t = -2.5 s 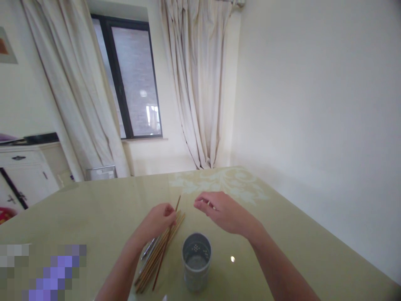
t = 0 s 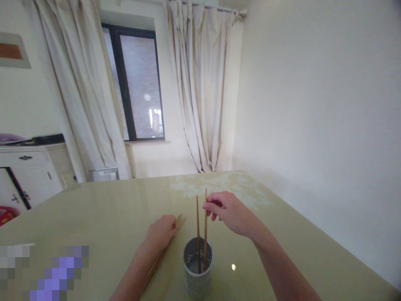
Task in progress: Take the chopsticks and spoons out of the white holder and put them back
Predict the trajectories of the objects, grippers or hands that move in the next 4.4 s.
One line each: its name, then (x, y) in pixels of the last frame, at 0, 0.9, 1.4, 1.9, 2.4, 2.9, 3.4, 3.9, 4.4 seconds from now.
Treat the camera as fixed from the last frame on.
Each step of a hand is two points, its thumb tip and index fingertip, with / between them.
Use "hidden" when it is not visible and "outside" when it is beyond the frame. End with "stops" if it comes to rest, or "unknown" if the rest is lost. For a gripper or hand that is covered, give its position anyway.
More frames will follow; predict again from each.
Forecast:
wooden chopstick: hidden (191, 219) (200, 227) hidden hidden hidden hidden hidden hidden
wooden chopstick: hidden hidden hidden hidden (177, 217) (208, 224) hidden hidden hidden
wooden chopstick: hidden hidden hidden hidden hidden hidden hidden (193, 202) (211, 216)
left hand: (171, 229)/(174, 229) (197, 209)/(192, 211) (169, 225)/(171, 228) (172, 230)/(173, 232) (189, 201)/(185, 204) (169, 224)/(170, 228) (168, 232)/(170, 233) (193, 204)/(190, 205) (191, 235)/(193, 240)
right hand: (205, 204)/(207, 215) (197, 196)/(193, 201) (200, 206)/(200, 211) (202, 213)/(205, 224) (193, 198)/(191, 197) (210, 197)/(210, 206) (206, 208)/(208, 222) (202, 195)/(201, 200) (214, 197)/(216, 206)

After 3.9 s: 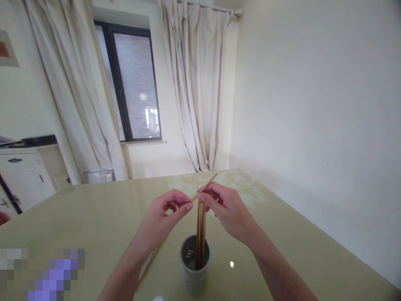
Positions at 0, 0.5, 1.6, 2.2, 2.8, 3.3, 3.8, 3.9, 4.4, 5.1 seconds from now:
wooden chopstick: (191, 201) (209, 215) hidden hidden hidden hidden hidden hidden hidden hidden
wooden chopstick: hidden hidden (164, 238) (195, 212) (194, 228) hidden hidden hidden hidden hidden
large metal spoon: hidden hidden (150, 248) (150, 248) (158, 237) (158, 241) (161, 242) (161, 241) (165, 233) (182, 218)
left hand: (191, 203)/(188, 204) (190, 234)/(191, 239) (169, 220)/(165, 224) (177, 210)/(177, 214) (163, 227)/(163, 224) (164, 224)/(163, 225) (163, 224)/(163, 227) (164, 223)/(163, 227) (174, 226)/(171, 228) (183, 198)/(185, 211)
right hand: (200, 193)/(199, 199) (211, 196)/(214, 204) (199, 196)/(202, 204) (200, 190)/(196, 187) (189, 208)/(186, 210) (188, 209)/(188, 218) (189, 209)/(184, 205) (189, 207)/(185, 205) (192, 202)/(189, 202) (197, 195)/(195, 198)

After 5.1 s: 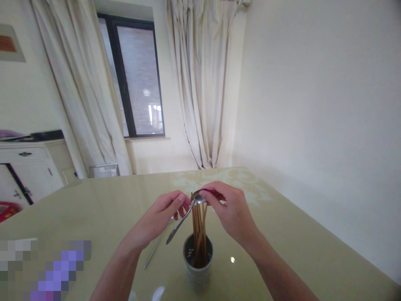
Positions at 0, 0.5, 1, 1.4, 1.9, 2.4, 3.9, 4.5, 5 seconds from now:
large metal spoon: (186, 215) (188, 217) (192, 208) (200, 213) (205, 230) (209, 245) stops
slim metal spoon: (155, 247) (155, 247) hidden hidden hidden (160, 236) (196, 209) (201, 223) (195, 229)
white ceramic spoon: (145, 243) (145, 243) (145, 243) (145, 243) (145, 243) (145, 243) (145, 243) (160, 228) (161, 230)
left hand: (187, 195)/(189, 208) (200, 217)/(198, 216) (204, 216)/(195, 212) (198, 205)/(193, 203) (196, 204)/(192, 202) (169, 222)/(171, 217) (173, 200)/(175, 202) (160, 221)/(165, 221) (164, 210)/(165, 212)
right hand: (202, 192)/(200, 195) (201, 191)/(197, 191) (212, 181)/(211, 181) (213, 183)/(209, 185) (205, 206)/(203, 212) (206, 208)/(211, 216) (202, 197)/(200, 201) (205, 214)/(196, 214) (206, 210)/(207, 219)

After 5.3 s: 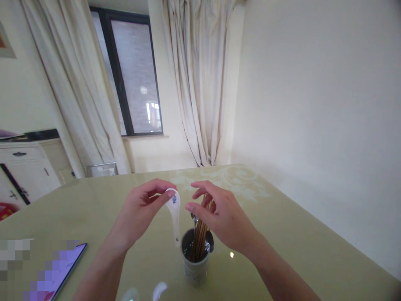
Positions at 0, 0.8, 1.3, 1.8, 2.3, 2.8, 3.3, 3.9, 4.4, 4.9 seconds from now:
white utensil holder: (195, 258) (195, 258) (195, 258) (195, 258) (197, 266) (200, 250) (230, 221) (246, 215) stops
bunch of wooden chopsticks: (202, 227) (202, 227) (202, 227) (202, 227) (202, 227) (197, 218) (230, 191) (247, 186) stops
large metal spoon: (207, 246) (207, 246) (207, 246) (207, 246) (207, 246) (208, 230) (238, 203) (255, 197) stops
slim metal spoon: (195, 227) (195, 227) (195, 227) (195, 227) (195, 227) (188, 236) (221, 202) (239, 195) stops
white ceramic spoon: (175, 212) (195, 237) (199, 251) (199, 251) (199, 251) (202, 241) (233, 211) (248, 204) stops
left hand: (176, 192)/(175, 190) (194, 191)/(203, 208) (193, 195)/(200, 210) (187, 191)/(193, 200) (169, 226)/(177, 235) (183, 237)/(186, 248) (177, 234)/(179, 246) (185, 238)/(184, 253) (208, 297)/(204, 298) (212, 274)/(208, 277)
right hand: (186, 205)/(189, 188) (198, 218)/(199, 219) (200, 215)/(205, 219) (205, 194)/(207, 200) (204, 261)/(208, 215) (193, 264)/(199, 230) (224, 222)/(229, 205) (241, 206)/(261, 192) outside/(176, 269) (186, 273)/(184, 270)

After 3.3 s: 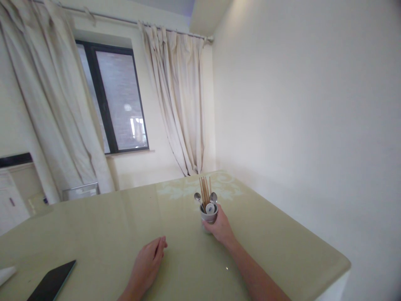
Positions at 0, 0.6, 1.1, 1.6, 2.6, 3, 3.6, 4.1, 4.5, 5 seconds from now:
white utensil holder: (209, 219) (222, 212) (222, 212) (222, 212) (201, 224) (176, 248) (172, 256) stops
bunch of wooden chopsticks: (206, 192) (220, 187) (219, 187) (219, 187) (197, 196) (172, 214) (171, 219) (167, 217) (158, 203) (127, 222)
large metal spoon: (213, 201) (226, 195) (226, 195) (226, 195) (204, 205) (179, 225) (173, 235) (171, 237) (167, 233) (167, 233)
slim metal spoon: (200, 202) (215, 195) (214, 195) (214, 195) (192, 206) (165, 229) (157, 241) (159, 237) stops
white ceramic spoon: (211, 209) (223, 202) (222, 202) (222, 202) (201, 214) (175, 238) (168, 249) (167, 248) stops
left hand: (164, 237)/(167, 250) (171, 240)/(171, 255) (188, 274)/(188, 284) (195, 266)/(194, 272) (166, 230)/(169, 225) (154, 202)/(163, 200) (177, 205)/(179, 206) (173, 200)/(175, 201) (152, 178)/(153, 180) (108, 201)/(111, 198)
right hand: (205, 221)/(209, 206) (218, 205)/(233, 190) (154, 299)/(165, 270) (172, 268)/(171, 267) (191, 225)/(201, 209) (168, 260)/(174, 228) (163, 273)/(169, 236) (164, 273)/(170, 230) (165, 272)/(171, 229) (165, 273)/(172, 227)

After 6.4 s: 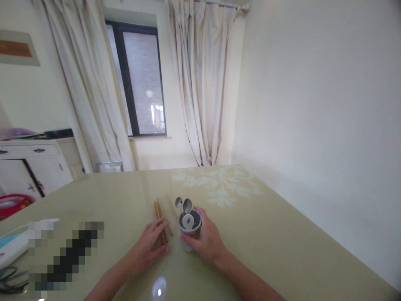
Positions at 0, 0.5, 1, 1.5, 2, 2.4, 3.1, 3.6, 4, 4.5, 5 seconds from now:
bunch of wooden chopsticks: (161, 224) (165, 215) (166, 216) (165, 215) (158, 216) (158, 217) (178, 228) (176, 232) stops
slim metal spoon: (181, 210) (186, 208) (186, 208) (186, 208) (186, 208) (186, 208) (186, 208) (190, 207) (191, 203) (155, 205) (167, 224)
left hand: (166, 247)/(170, 223) (180, 232)/(183, 222) (172, 238)/(175, 224) (171, 237)/(174, 222) (164, 236)/(167, 224) (162, 242)/(165, 227) (179, 243)/(184, 229) (191, 203)/(191, 204) (194, 199)/(196, 198) (164, 183)/(161, 184) (177, 205)/(177, 205)

